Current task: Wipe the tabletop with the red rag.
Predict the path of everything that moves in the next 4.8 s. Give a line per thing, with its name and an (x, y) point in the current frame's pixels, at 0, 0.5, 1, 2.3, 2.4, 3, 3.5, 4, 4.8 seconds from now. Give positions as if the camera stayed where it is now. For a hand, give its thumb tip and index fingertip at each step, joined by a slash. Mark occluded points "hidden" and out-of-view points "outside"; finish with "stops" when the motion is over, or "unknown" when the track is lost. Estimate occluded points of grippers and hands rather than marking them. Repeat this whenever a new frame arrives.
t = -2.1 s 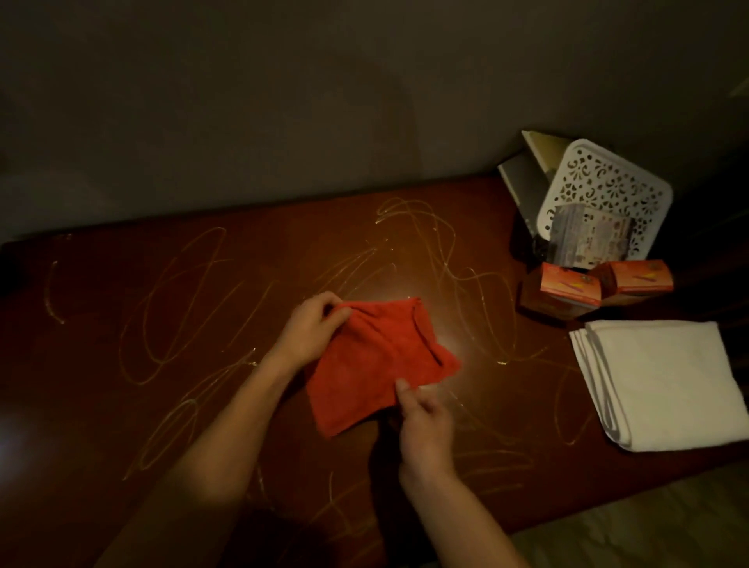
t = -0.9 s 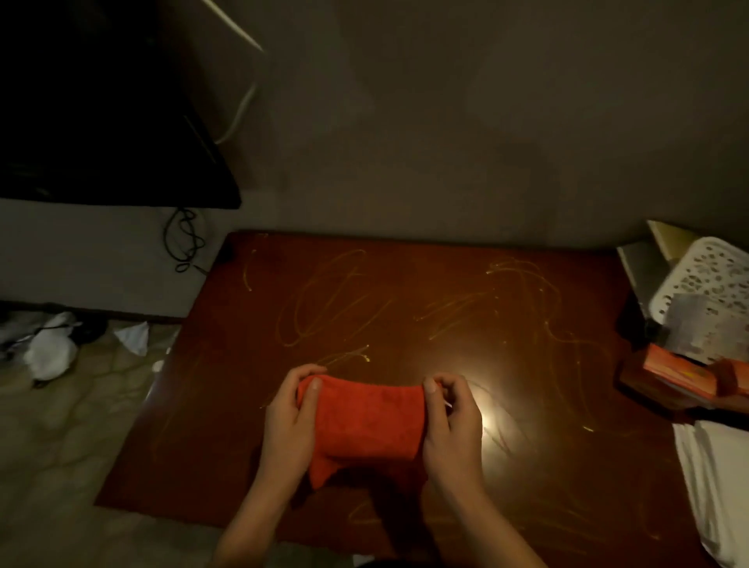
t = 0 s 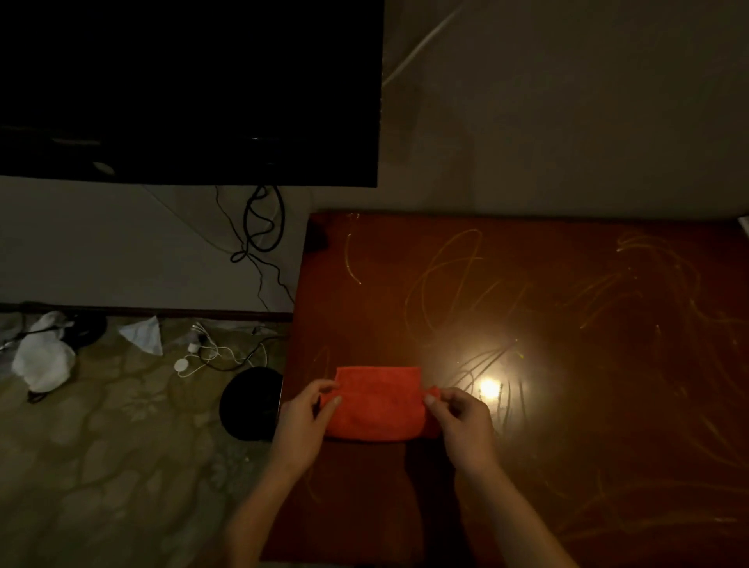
red rag: (378, 405) (374, 392) (362, 342) (353, 259) (353, 244) (348, 226) (346, 257) (348, 265) (337, 308)
left hand: (340, 399)/(341, 385) (374, 427)/(373, 395) (356, 341)/(358, 331) (346, 258)/(341, 241) (346, 242)/(341, 226) (342, 229)/(335, 219) (340, 263)/(338, 243) (340, 266)/(337, 243) (331, 311)/(327, 284)
right hand: (427, 396)/(424, 400) (379, 417)/(384, 382) (372, 342)/(370, 328) (358, 255)/(361, 241) (357, 240)/(359, 226) (352, 223)/(352, 213) (349, 262)/(350, 244) (352, 262)/(354, 244) (345, 306)/(345, 286)

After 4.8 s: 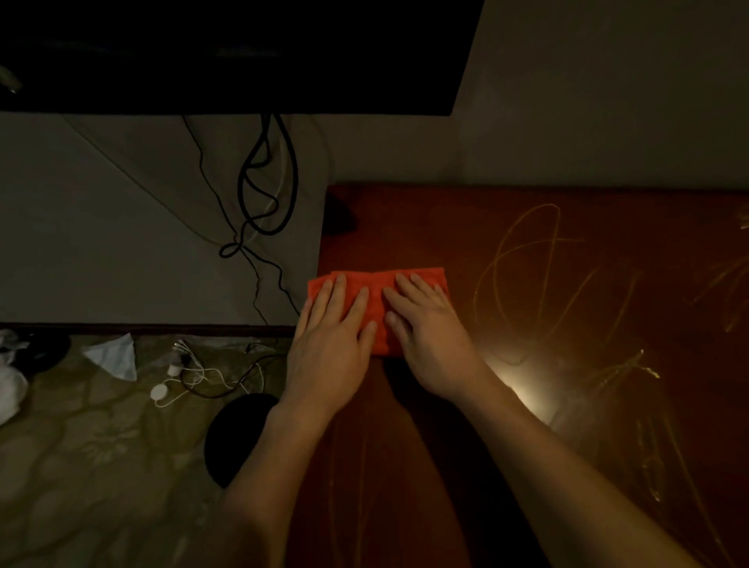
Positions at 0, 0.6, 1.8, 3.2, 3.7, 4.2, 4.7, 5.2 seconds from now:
red rag: (378, 312) (386, 487) (381, 520) outside (359, 421) (365, 267) (365, 224) (367, 296)
left hand: (371, 315)/(361, 277) (375, 516)/(362, 442) (369, 545)/(356, 467) outside (350, 418)/(343, 367) (352, 263)/(349, 233) (352, 227)/(354, 216) (351, 298)/(345, 263)
right hand: (391, 308)/(386, 279) (404, 497)/(392, 437) (391, 527)/(393, 465) outside (362, 413)/(362, 371) (364, 261)/(364, 237) (363, 224)/(364, 203) (364, 294)/(369, 266)

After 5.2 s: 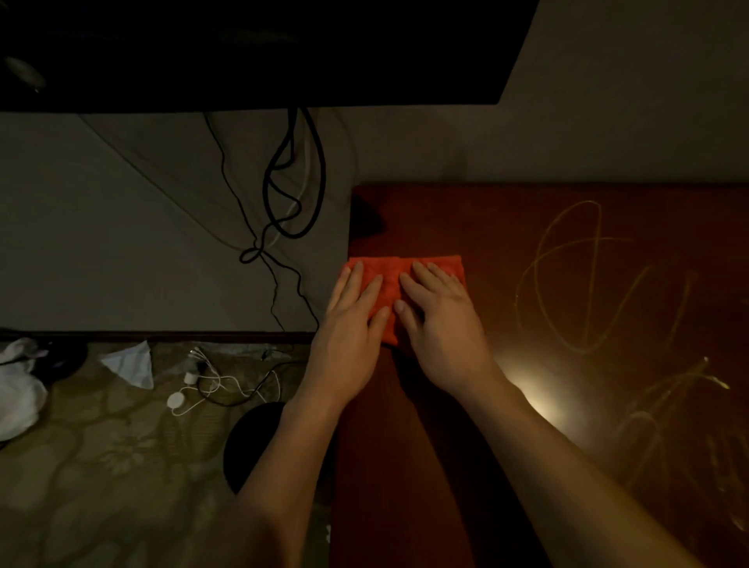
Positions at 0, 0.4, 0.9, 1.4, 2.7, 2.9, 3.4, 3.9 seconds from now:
red rag: (401, 300) (405, 382) (414, 562) outside outside outside outside outside
left hand: (385, 303)/(377, 265) (389, 386)/(378, 336) outside/(376, 505) outside outside outside outside outside
right hand: (399, 298)/(402, 269) (404, 382)/(406, 340) (410, 566)/(408, 498) outside outside outside outside outside

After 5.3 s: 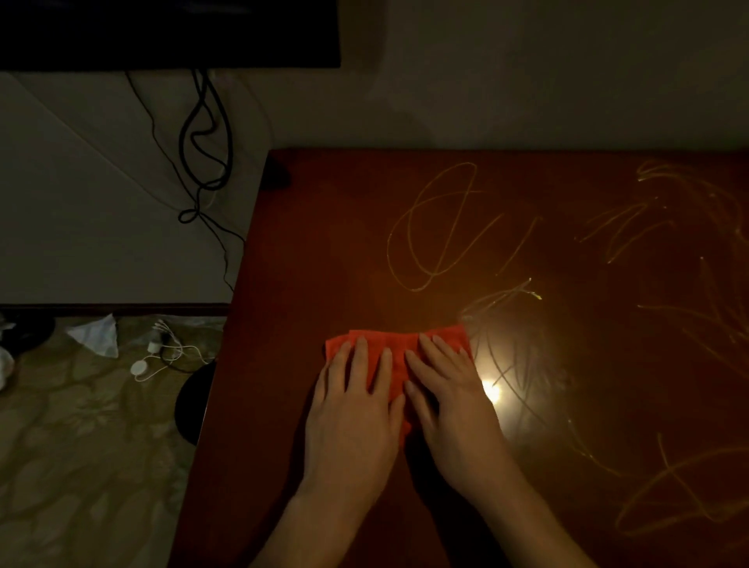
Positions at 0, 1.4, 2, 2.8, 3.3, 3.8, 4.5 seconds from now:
red rag: (399, 381) (388, 299) (384, 295) (388, 291) (390, 260) (390, 223) (387, 208)
left hand: (396, 403)/(379, 370) (385, 300)/(372, 272) (376, 295)/(369, 267) (382, 293)/(377, 269) (385, 263)/(376, 248) (388, 214)/(378, 192) (386, 197)/(375, 172)
right hand: (407, 387)/(406, 349) (393, 291)/(397, 259) (393, 284)/(404, 255) (396, 286)/(406, 262) (399, 255)/(405, 240) (403, 211)/(404, 196) (399, 203)/(400, 185)

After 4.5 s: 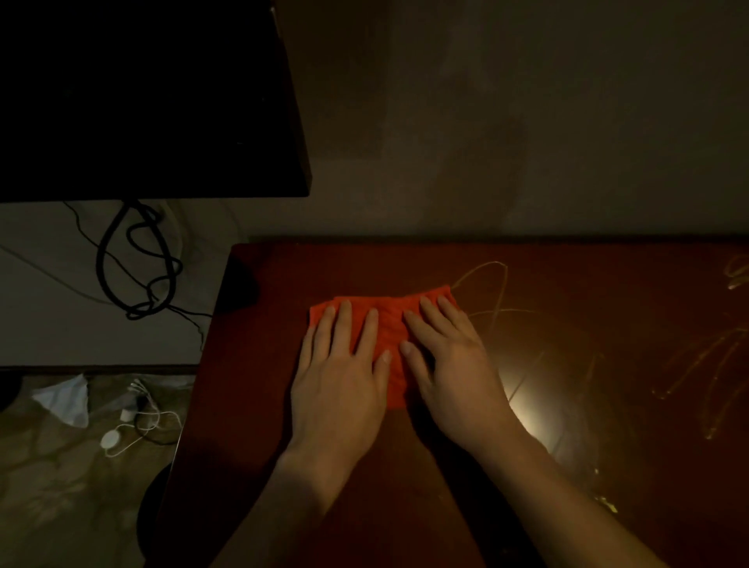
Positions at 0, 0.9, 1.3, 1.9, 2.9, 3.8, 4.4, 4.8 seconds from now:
red rag: (387, 348) (381, 273) (347, 271) (439, 270) (363, 271) (466, 291) (456, 276) (480, 340)
left hand: (386, 340)/(371, 294) (375, 266)/(359, 231) (351, 263)/(336, 233) (435, 263)/(416, 231) (364, 269)/(350, 252) (469, 292)/(452, 260) (453, 279)/(442, 245) (484, 341)/(467, 296)
right hand: (404, 340)/(405, 305) (394, 263)/(399, 246) (371, 261)/(368, 254) (453, 255)/(448, 256) (399, 259)/(388, 244) (478, 287)/(482, 254) (472, 272)/(477, 249) (496, 335)/(495, 305)

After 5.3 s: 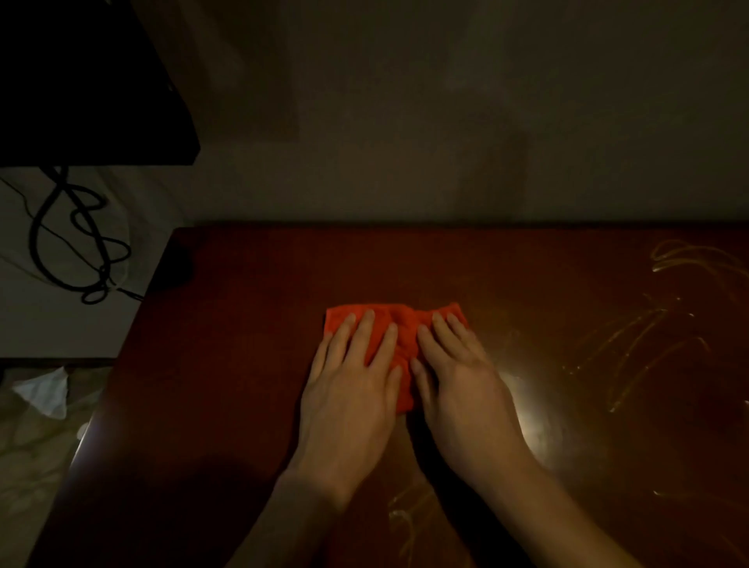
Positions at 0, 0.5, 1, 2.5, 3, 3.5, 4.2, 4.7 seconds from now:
red rag: (399, 355) (401, 335) (405, 408) (405, 440) (409, 514) (405, 461) (411, 502) outside
left hand: (398, 364)/(391, 324) (398, 335)/(392, 292) (403, 406)/(394, 360) (405, 437)/(393, 376) (409, 538)/(395, 466) (405, 462)/(393, 399) (408, 514)/(397, 442) outside/(410, 565)
right hand: (413, 358)/(418, 321) (418, 328)/(423, 291) (425, 396)/(426, 356) (425, 431)/(429, 378) (433, 516)/(433, 459) (431, 448)/(429, 399) (435, 500)/(434, 441) outside/(447, 566)

